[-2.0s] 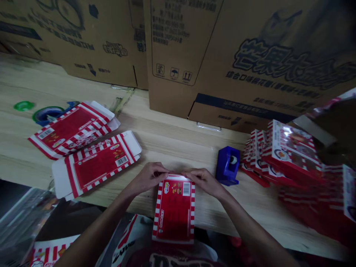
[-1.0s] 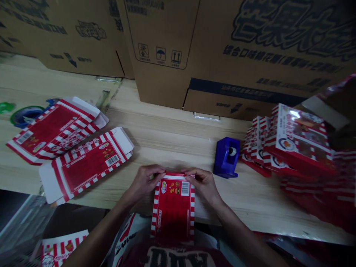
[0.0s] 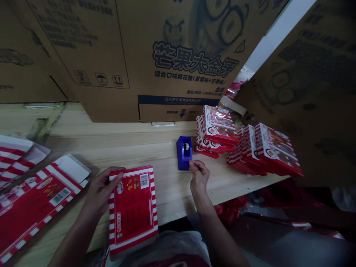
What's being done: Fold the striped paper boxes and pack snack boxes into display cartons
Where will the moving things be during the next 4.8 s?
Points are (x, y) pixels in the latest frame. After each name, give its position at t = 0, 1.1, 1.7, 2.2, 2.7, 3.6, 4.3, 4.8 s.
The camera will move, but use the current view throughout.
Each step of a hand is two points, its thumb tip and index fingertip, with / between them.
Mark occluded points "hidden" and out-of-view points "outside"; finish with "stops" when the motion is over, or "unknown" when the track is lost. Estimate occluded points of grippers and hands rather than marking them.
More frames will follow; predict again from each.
red striped paper box: (133, 208) (123, 240) (133, 241) outside outside stops
red striped paper box: (31, 208) (31, 208) (31, 208) (31, 208) (31, 208) (26, 214) (52, 222) (143, 226)
left hand: (124, 175)/(123, 170) (149, 197)/(149, 193) (129, 212)/(131, 204) outside (51, 233)/(33, 189) (52, 224)/(29, 186) (72, 235)/(19, 194) (149, 234)/(125, 197)
right hand: (191, 162)/(191, 164) (150, 201)/(157, 199) (149, 200)/(151, 197) (155, 185)/(155, 182) unknown

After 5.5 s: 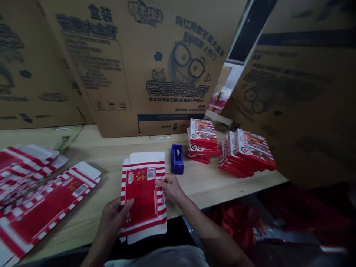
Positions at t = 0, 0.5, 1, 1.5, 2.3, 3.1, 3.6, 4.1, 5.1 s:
red striped paper box: (143, 196) (140, 216) (141, 218) (142, 227) (141, 226) (144, 230) (145, 228) (144, 229) (124, 229)
left hand: (135, 199)/(135, 202) (128, 195)/(128, 179) (129, 186)/(131, 179) (132, 189)/(131, 199) (131, 188)/(130, 191) (133, 194)/(134, 198) (137, 192)/(138, 192) (137, 193)/(138, 191) (148, 188)/(147, 189)
right hand: (156, 181)/(156, 182) (154, 185)/(156, 173) (154, 180)/(153, 171) (153, 185)/(153, 187) (149, 183)/(152, 182) (156, 191)/(155, 185) (180, 162)/(180, 164) (180, 170)/(179, 171) (151, 193)/(158, 190)

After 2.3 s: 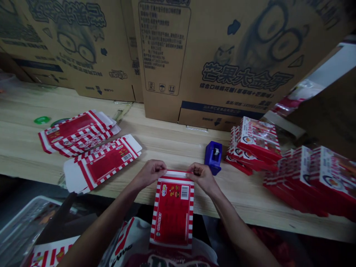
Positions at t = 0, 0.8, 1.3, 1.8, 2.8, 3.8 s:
red striped paper box: (173, 210) (174, 214) (175, 212) (174, 213) (158, 205) (150, 185)
left hand: (168, 172)/(167, 174) (169, 178)/(169, 182) (174, 178)/(174, 178) (173, 179)/(173, 177) (185, 179)/(182, 179) (144, 152)/(144, 150)
right hand: (185, 174)/(188, 173) (190, 184)/(190, 178) (218, 162)/(217, 165) (217, 171)/(214, 171) (188, 186)/(194, 185) (181, 177)/(178, 173)

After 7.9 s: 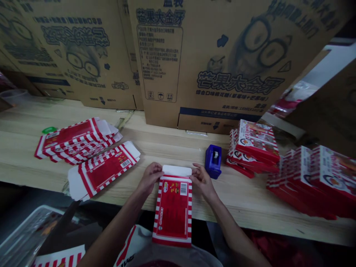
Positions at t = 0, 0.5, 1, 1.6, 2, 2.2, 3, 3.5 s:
red striped paper box: (174, 206) (174, 211) (175, 208) (175, 216) (177, 216) (176, 215) (165, 199) (154, 210)
left hand: (166, 172)/(165, 170) (167, 175)/(169, 178) (168, 174)/(168, 175) (168, 185)/(170, 187) (166, 190)/(166, 190) (167, 189)/(167, 186) (164, 170)/(163, 166) (175, 175)/(172, 177)
right hand: (190, 175)/(190, 168) (189, 177)/(185, 178) (188, 176)/(189, 176) (188, 188)/(189, 191) (201, 182)/(200, 182) (221, 168)/(220, 169) (216, 176)/(214, 179) (204, 182)/(204, 187)

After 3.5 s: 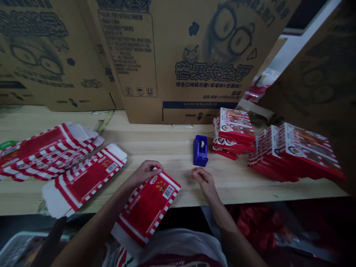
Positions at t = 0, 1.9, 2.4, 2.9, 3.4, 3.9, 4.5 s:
red striped paper box: (147, 209) (15, 146) (31, 142) stops
red striped paper box: (86, 179) (86, 179) (86, 179) (87, 177) (96, 175) (111, 172) (169, 170)
left hand: (164, 170)/(162, 173) (9, 170)/outside (106, 188)/(94, 160) (102, 190)/(94, 160) unknown
right hand: (194, 171)/(194, 176) (174, 177)/(173, 175) (173, 179)/(173, 176) (172, 179)/(172, 177) (171, 179)/(170, 177) (148, 183)/(148, 169) (176, 166)/(173, 162)

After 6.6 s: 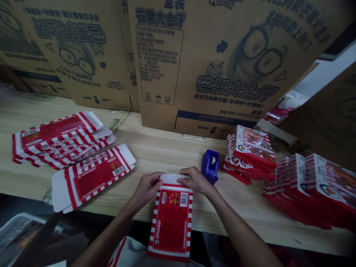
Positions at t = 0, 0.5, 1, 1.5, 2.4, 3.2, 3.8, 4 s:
red striped paper box: (172, 218) (168, 219) (169, 215) (170, 215) (170, 213) (169, 213) (163, 209) (160, 212)
left hand: (164, 181)/(168, 178) (160, 183)/(162, 182) (161, 186)/(163, 185) (163, 179)/(161, 182) (162, 189)/(162, 189) (163, 189)/(161, 181) (162, 175)/(160, 169) (173, 179)/(173, 176)
right hand: (179, 180)/(182, 184) (183, 183)/(175, 186) (179, 189)/(178, 186) (179, 181)/(185, 184) (191, 189)/(191, 182) (216, 176)/(214, 178) (215, 178)/(213, 186) (215, 177)/(213, 187)

